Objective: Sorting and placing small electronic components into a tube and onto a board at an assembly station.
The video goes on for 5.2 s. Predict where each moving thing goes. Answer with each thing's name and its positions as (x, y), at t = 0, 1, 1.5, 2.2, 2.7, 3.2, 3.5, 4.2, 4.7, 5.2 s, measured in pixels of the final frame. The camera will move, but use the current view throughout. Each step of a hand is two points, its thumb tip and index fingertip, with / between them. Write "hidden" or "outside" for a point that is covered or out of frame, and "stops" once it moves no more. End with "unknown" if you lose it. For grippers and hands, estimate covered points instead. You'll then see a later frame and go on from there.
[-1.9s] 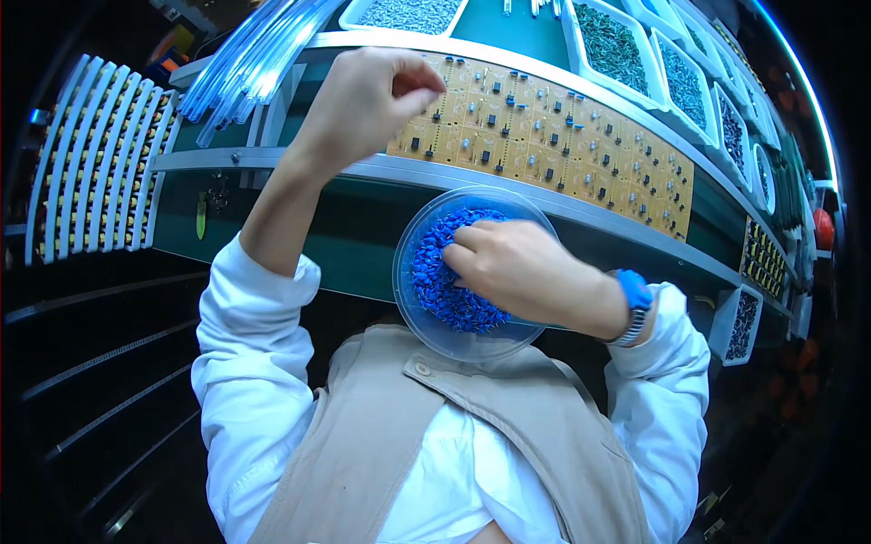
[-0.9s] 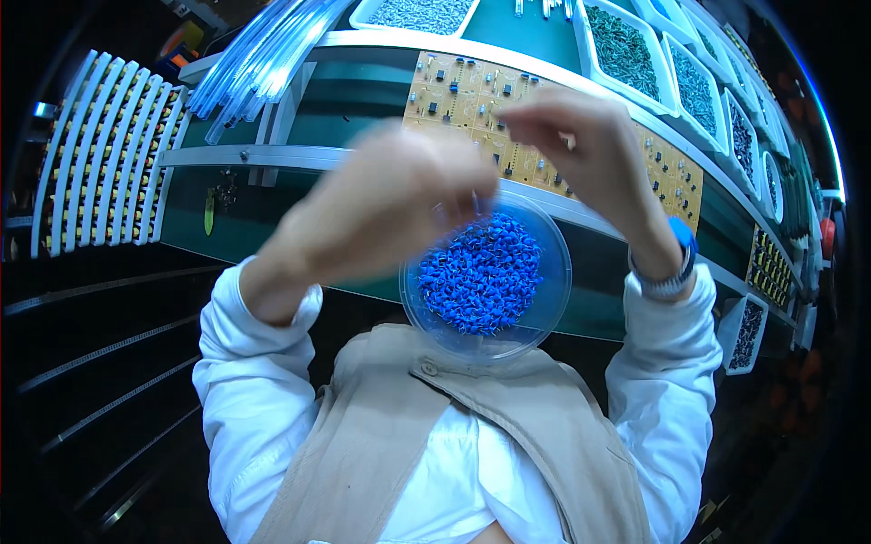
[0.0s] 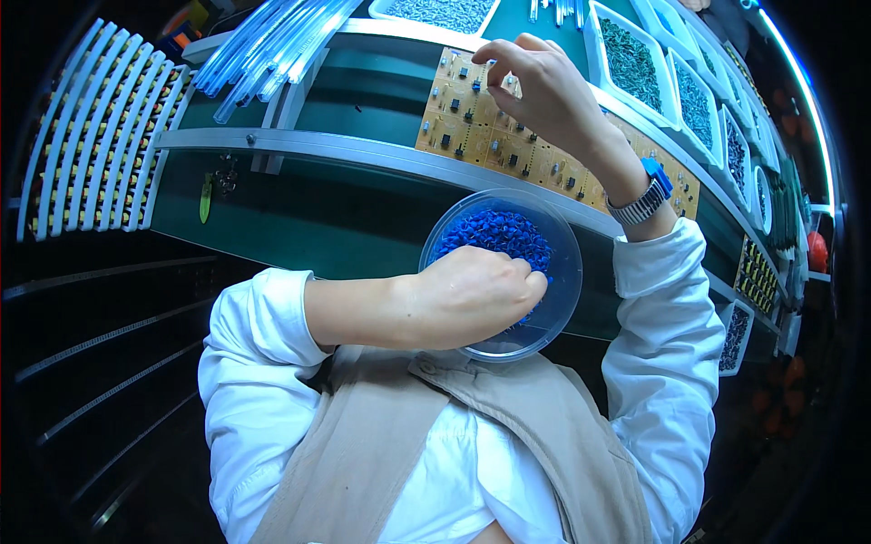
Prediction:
small blue capacitor: hidden hidden hidden (480, 258) (485, 123) (480, 122) (493, 127) stops
left hand: (503, 303)/(509, 290) (452, 124)/(461, 114) (455, 113)/(459, 100) (460, 108)/(461, 87) (483, 292)/(491, 283) (492, 290)/(503, 279) (472, 301)/(481, 295) (487, 283)/(484, 279) (502, 237)/(516, 231) (507, 136)/(506, 126)
right hand: (492, 81)/(478, 59) (473, 283)/(470, 269) (480, 273)/(470, 262) (493, 259)/(482, 245) (487, 115)/(475, 88) (485, 114)/(472, 95) (519, 165)/(508, 147) (520, 282)/(517, 273) (548, 141)/(542, 116) (544, 142)/(530, 112)

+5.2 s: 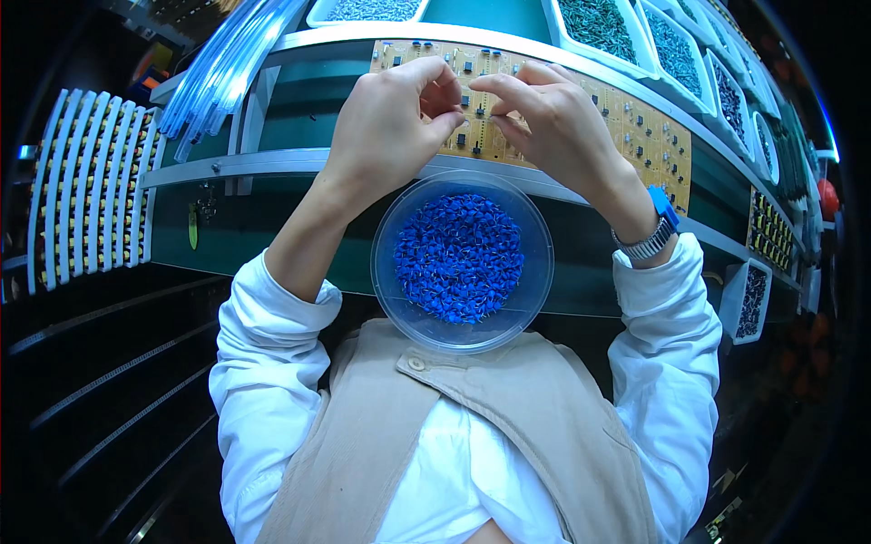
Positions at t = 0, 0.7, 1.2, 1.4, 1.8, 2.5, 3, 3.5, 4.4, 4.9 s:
tan circuit board panel: (533, 109) (533, 109) (535, 115) (527, 113) (504, 107) stops
left hand: (456, 116)/(452, 105) (480, 108)/(476, 95) (479, 243)/(482, 229) (485, 273)/(479, 264) (522, 263)/(514, 265) (502, 114)/(502, 106) (504, 120)/(496, 100) (505, 269)/(497, 223) (470, 467)/(457, 426) (484, 282)/(475, 273)
right hand: (501, 114)/(476, 86) (473, 282)/(473, 278) (660, 187)/(679, 170) (666, 197)/(690, 184) (661, 195)/(690, 174) (467, 275)/(468, 265) (469, 275)/(466, 271) (462, 267)/(455, 261) (507, 229)/(504, 217) (530, 123)/(532, 115)

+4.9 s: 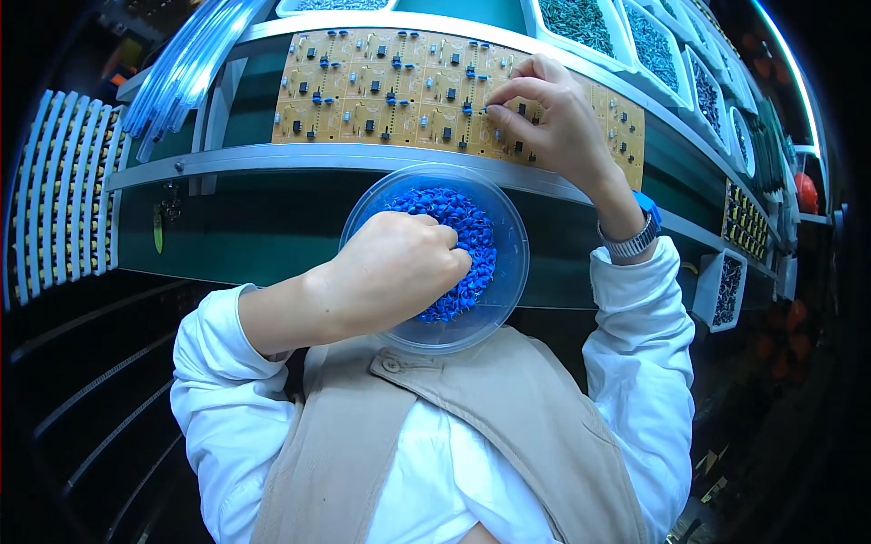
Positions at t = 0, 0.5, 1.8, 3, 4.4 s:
left hand: (447, 279)/(438, 270) (438, 239)/(438, 229) (516, 89)/(501, 57) (490, 246)/(498, 244) (563, 116)/(554, 77)
right hand: (496, 113)/(498, 105) (492, 162)/(498, 137) (541, 228)/(532, 219) (559, 187)/(556, 166) (483, 279)/(478, 263)

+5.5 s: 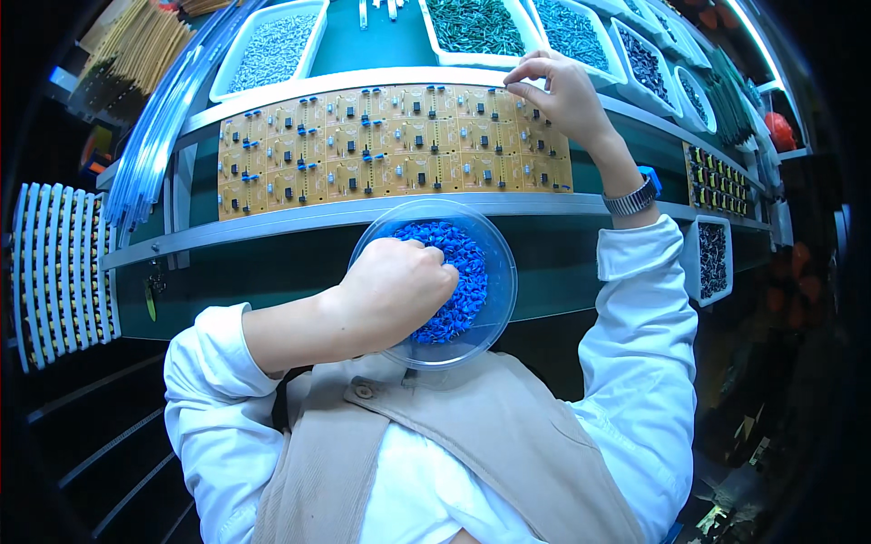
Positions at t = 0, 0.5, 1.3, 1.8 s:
left hand: (425, 292)/(427, 284) (422, 287)/(427, 282) (517, 74)/(523, 55) (530, 84)/(527, 65)
right hand: (515, 88)/(513, 81) (507, 88)/(507, 84) (421, 300)/(413, 291) (399, 307)/(392, 292)

